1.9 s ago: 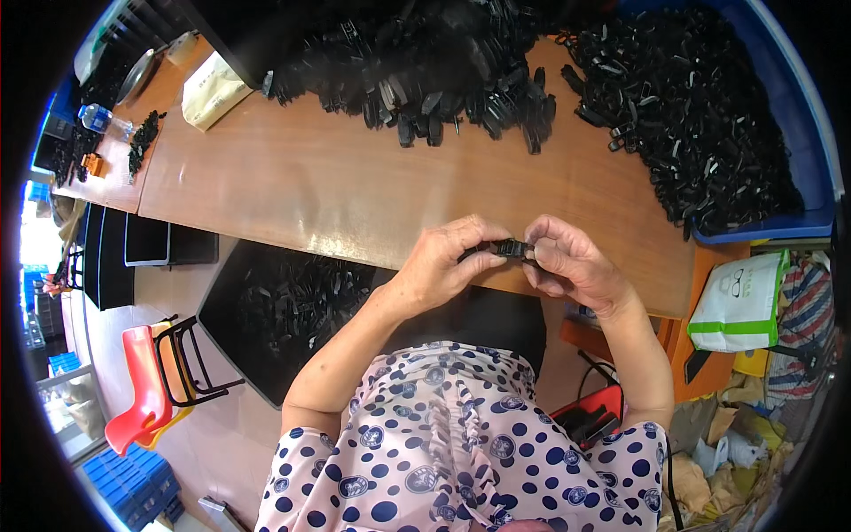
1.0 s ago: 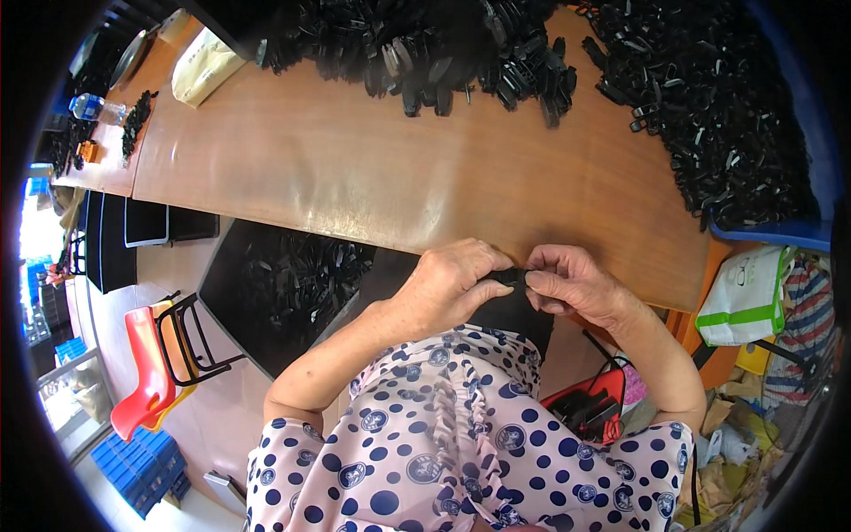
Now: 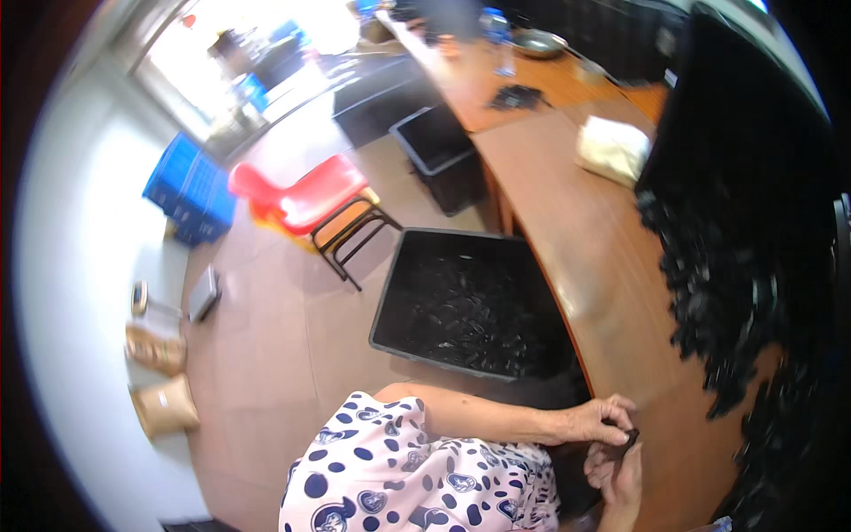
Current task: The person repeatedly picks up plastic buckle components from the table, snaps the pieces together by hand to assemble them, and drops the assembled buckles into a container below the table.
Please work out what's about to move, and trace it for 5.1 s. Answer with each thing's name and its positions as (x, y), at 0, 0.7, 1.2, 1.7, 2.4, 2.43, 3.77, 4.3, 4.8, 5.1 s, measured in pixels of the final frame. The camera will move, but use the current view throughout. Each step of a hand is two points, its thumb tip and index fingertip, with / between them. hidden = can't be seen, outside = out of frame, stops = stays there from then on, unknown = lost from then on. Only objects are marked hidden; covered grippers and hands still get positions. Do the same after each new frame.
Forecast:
black plastic buckle body: (630, 435) (510, 334) hidden hidden hidden hidden hidden hidden hidden hidden
black plastic buckle frame: (629, 442) (515, 336) hidden hidden hidden hidden hidden hidden hidden hidden
black plastic buckle body: hidden hidden hidden hidden hidden hidden (644, 423) (652, 436) (637, 427) (651, 438)
left hand: (621, 441)/(623, 437) (514, 348)/(511, 326) (567, 359)/(576, 341) (691, 377)/(695, 372) (684, 407)/(690, 399) (683, 406)/(689, 398) (635, 431)/(648, 419) (639, 443)/(651, 430) (628, 440)/(631, 427) (641, 449)/(643, 437)
right hand: (646, 438)/(610, 426) (602, 411)/(617, 380) (728, 434)/(742, 423) (732, 420)/(749, 407) (732, 419)/(743, 411) (733, 419)/(744, 412) (669, 440)/(668, 436) (666, 442)/(663, 436) (646, 433)/(648, 437) (661, 434)/(654, 439)

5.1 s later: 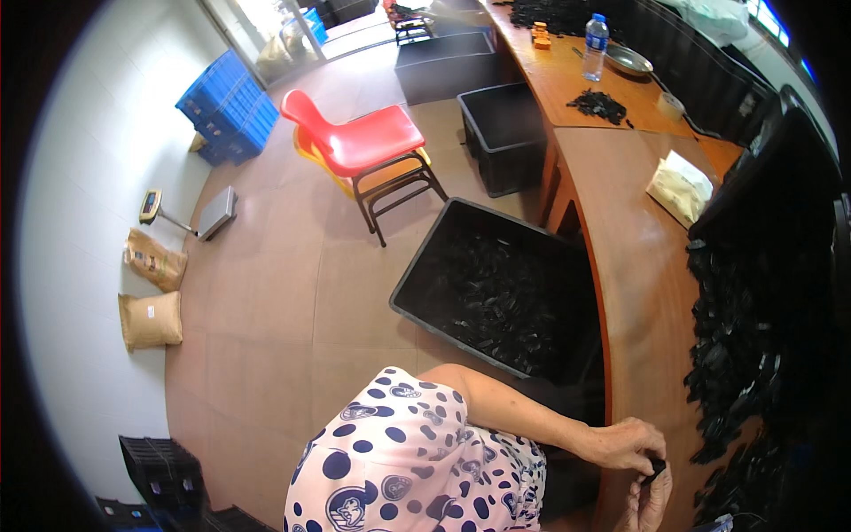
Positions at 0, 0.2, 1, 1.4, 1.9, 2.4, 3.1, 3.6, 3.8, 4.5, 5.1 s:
black plastic buckle body: hidden hidden (703, 442) (699, 450) (670, 470) (654, 471) (661, 479) (657, 414) (620, 372) hidden hidden
black plastic buckle frame: (707, 488) (707, 488) (707, 488) (708, 487) (685, 483) (663, 480) (663, 488) (664, 423) (628, 379) hidden hidden
left hand: (645, 472)/(648, 461) (647, 470)/(651, 462) (692, 437)/(701, 443) (695, 442)/(704, 445) (663, 471)/(676, 461) (647, 471)/(664, 466) (652, 485)/(658, 478) (658, 421)/(661, 419) (624, 381)/(620, 379) (520, 290)/(518, 293) (668, 383)/(679, 381)
right hand: (662, 463)/(654, 466) (661, 470)/(634, 455) (699, 500)/(707, 496) (698, 491)/(707, 489) (681, 490)/(685, 487) (660, 485)/(661, 485) (673, 488)/(652, 469) (670, 427)/(681, 420) (702, 398)/(711, 401) (603, 359)/(611, 347) (715, 471)/(725, 471)

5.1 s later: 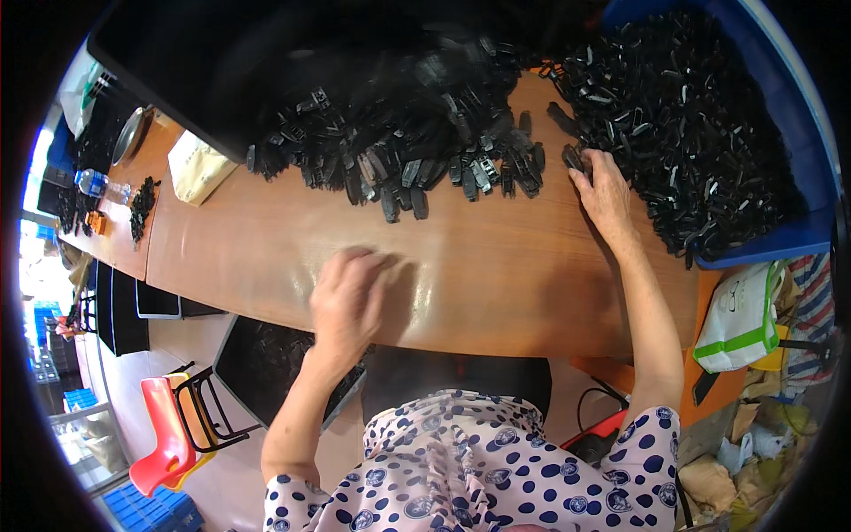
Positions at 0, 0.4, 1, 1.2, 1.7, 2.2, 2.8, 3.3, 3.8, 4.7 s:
black plastic buckle body: hidden (525, 179) (502, 240) (494, 267) (460, 322) (463, 360) (484, 414) (473, 393) (486, 355) hidden
black plastic buckle frame: hidden (595, 179) (583, 219) (587, 213) (483, 325) (487, 361) (505, 421) (485, 404) (492, 359) hidden
black plastic buckle frame: (573, 160) (578, 184) (567, 214) (567, 214) (567, 214) (567, 214) (567, 214) (567, 214) (567, 214) (579, 212)
left hand: (378, 274)/(378, 260) (510, 168)/(525, 152) (502, 249)/(501, 227) (494, 276)/(490, 256) (455, 332)/(459, 314) (455, 371)/(457, 352) (482, 425)/(477, 408) (473, 408)/(470, 388) (489, 366)/(496, 342) (531, 181)/(537, 171)
right hand: (578, 169)/(586, 154) (588, 190)/(580, 187) (595, 220)/(581, 203) (591, 215)/(585, 202) (490, 332)/(482, 319) (483, 365)/(489, 348) (496, 422)/(503, 402) (476, 403)/(472, 387) (496, 367)/(470, 368) (574, 215)/(584, 211)

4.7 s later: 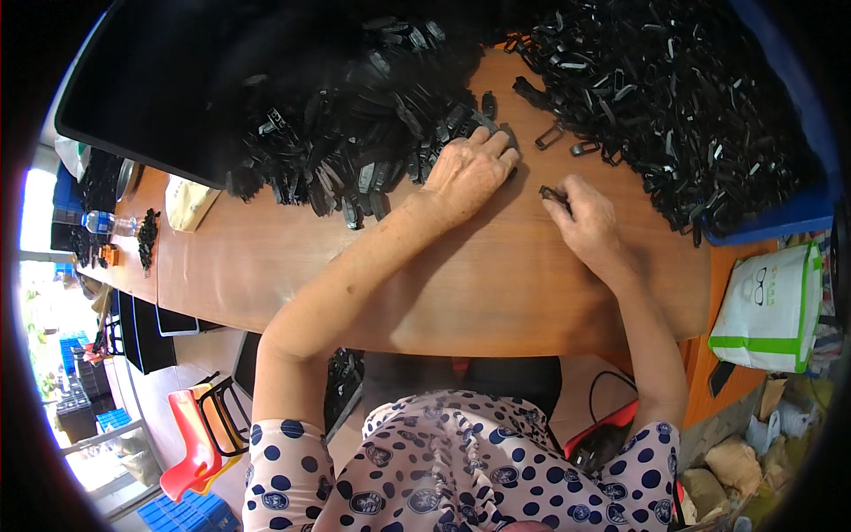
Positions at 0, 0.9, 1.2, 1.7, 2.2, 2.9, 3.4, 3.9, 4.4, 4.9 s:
black plastic buckle frame: (555, 197) (520, 231) (505, 222) (502, 218) (500, 236) (509, 287) (494, 296) (491, 306) (445, 339) (470, 357)
black plastic buckle body: hidden (489, 198) (464, 200) (442, 220) (448, 253) (476, 292) (468, 293) (466, 298) (444, 329) (463, 353)
left hand: (495, 171)/(501, 159) (497, 220)/(486, 196) (472, 218)/(459, 200) (440, 220)/(435, 212) (455, 273)/(445, 247) (477, 314)/(472, 289) (475, 315)/(468, 290) (475, 320)/(465, 294) (448, 344)/(448, 321) (460, 364)/(458, 343)
right hand: (549, 202)/(562, 195) (510, 208)/(503, 193) (493, 205)/(485, 191) (488, 197)/(490, 181) (511, 234)/(504, 213) (502, 273)/(497, 263) (490, 282)/(485, 271) (486, 291)/(485, 282) (456, 333)/(455, 323) (478, 354)/(483, 349)

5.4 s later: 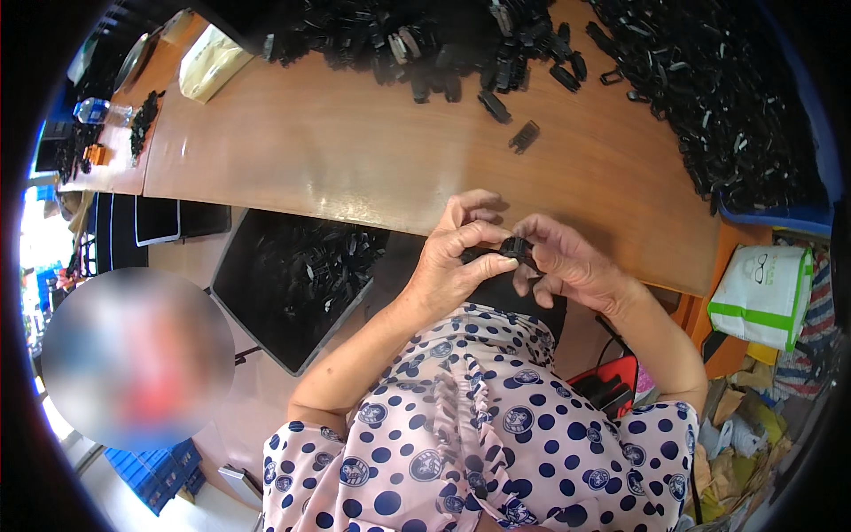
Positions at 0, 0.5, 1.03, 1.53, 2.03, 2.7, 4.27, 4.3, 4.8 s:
black plastic buckle frame: (525, 254) (496, 268) (485, 252) hidden hidden hidden hidden hidden hidden
black plastic buckle body: (513, 247) (493, 259) (479, 248) hidden hidden hidden hidden hidden hidden
black plastic buckle body: (524, 137) (524, 137) (524, 137) (524, 137) (531, 131) (497, 183) (521, 188) (519, 189) (514, 207)
black plastic buckle frame: (612, 77) (612, 77) (612, 77) (612, 77) (607, 66) (520, 180) (537, 209) (535, 211) (517, 227)
left hand: (515, 267)/(509, 243) (490, 283)/(496, 262) (486, 268)/(491, 236) (352, 261)/(337, 228) (529, 142)/(516, 126) (485, 196)/(487, 175) (516, 202)/(514, 193) (519, 202)/(517, 194) (518, 210)/(521, 204)
right hand: (525, 253)/(517, 246) (492, 290)/(464, 275) (480, 258)/(463, 230) (608, 140)/(606, 129) (619, 83)/(599, 57) (533, 175)/(535, 169) (535, 180)/(489, 195) (539, 182)/(486, 200) (537, 222)/(485, 209)

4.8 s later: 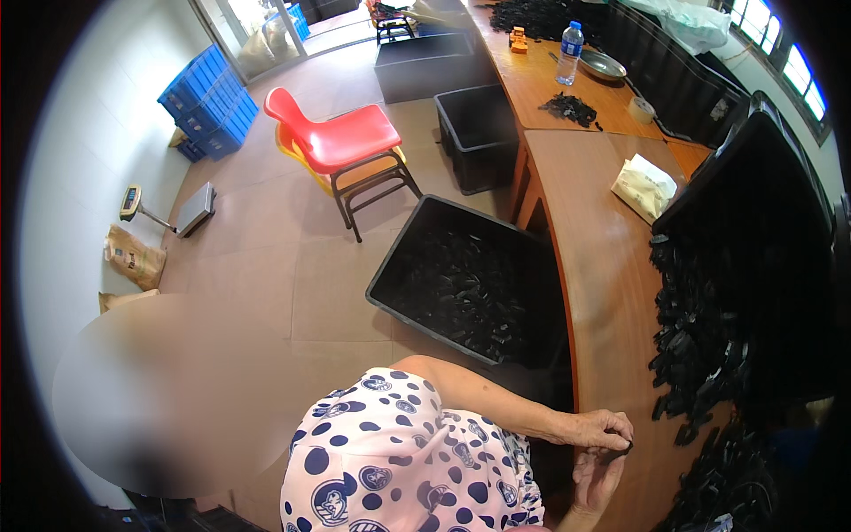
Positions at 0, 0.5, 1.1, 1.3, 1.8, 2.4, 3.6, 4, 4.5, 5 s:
black plastic buckle frame: (618, 452) (627, 437) hidden hidden hidden hidden hidden hidden hidden hidden
black plastic buckle body: (689, 432) (689, 432) (689, 432) (686, 434) (663, 458) (643, 453) (598, 432) (592, 393) (598, 398) (559, 315)
black plastic buckle frame: hidden hidden (683, 476) (672, 478) (656, 465) (640, 463) (594, 440) (591, 400) (597, 403) (546, 314)
left hand: (623, 448)/(620, 448) (619, 423)/(618, 428) (667, 434)/(679, 433) (679, 420)/(690, 427) (650, 457)/(666, 451) (631, 454)/(646, 449) (592, 437)/(596, 433) (586, 399)/(591, 402) (593, 402)/(596, 408) (550, 321)/(565, 301)
right hand: (627, 460)/(617, 431) (598, 459)/(605, 446) (682, 481)/(690, 474) (671, 476)/(680, 474) (659, 472)/(662, 469) (646, 467)/(650, 464) (604, 439)/(575, 424) (596, 398)/(574, 400) (596, 402)/(577, 396) (608, 433)/(617, 420)

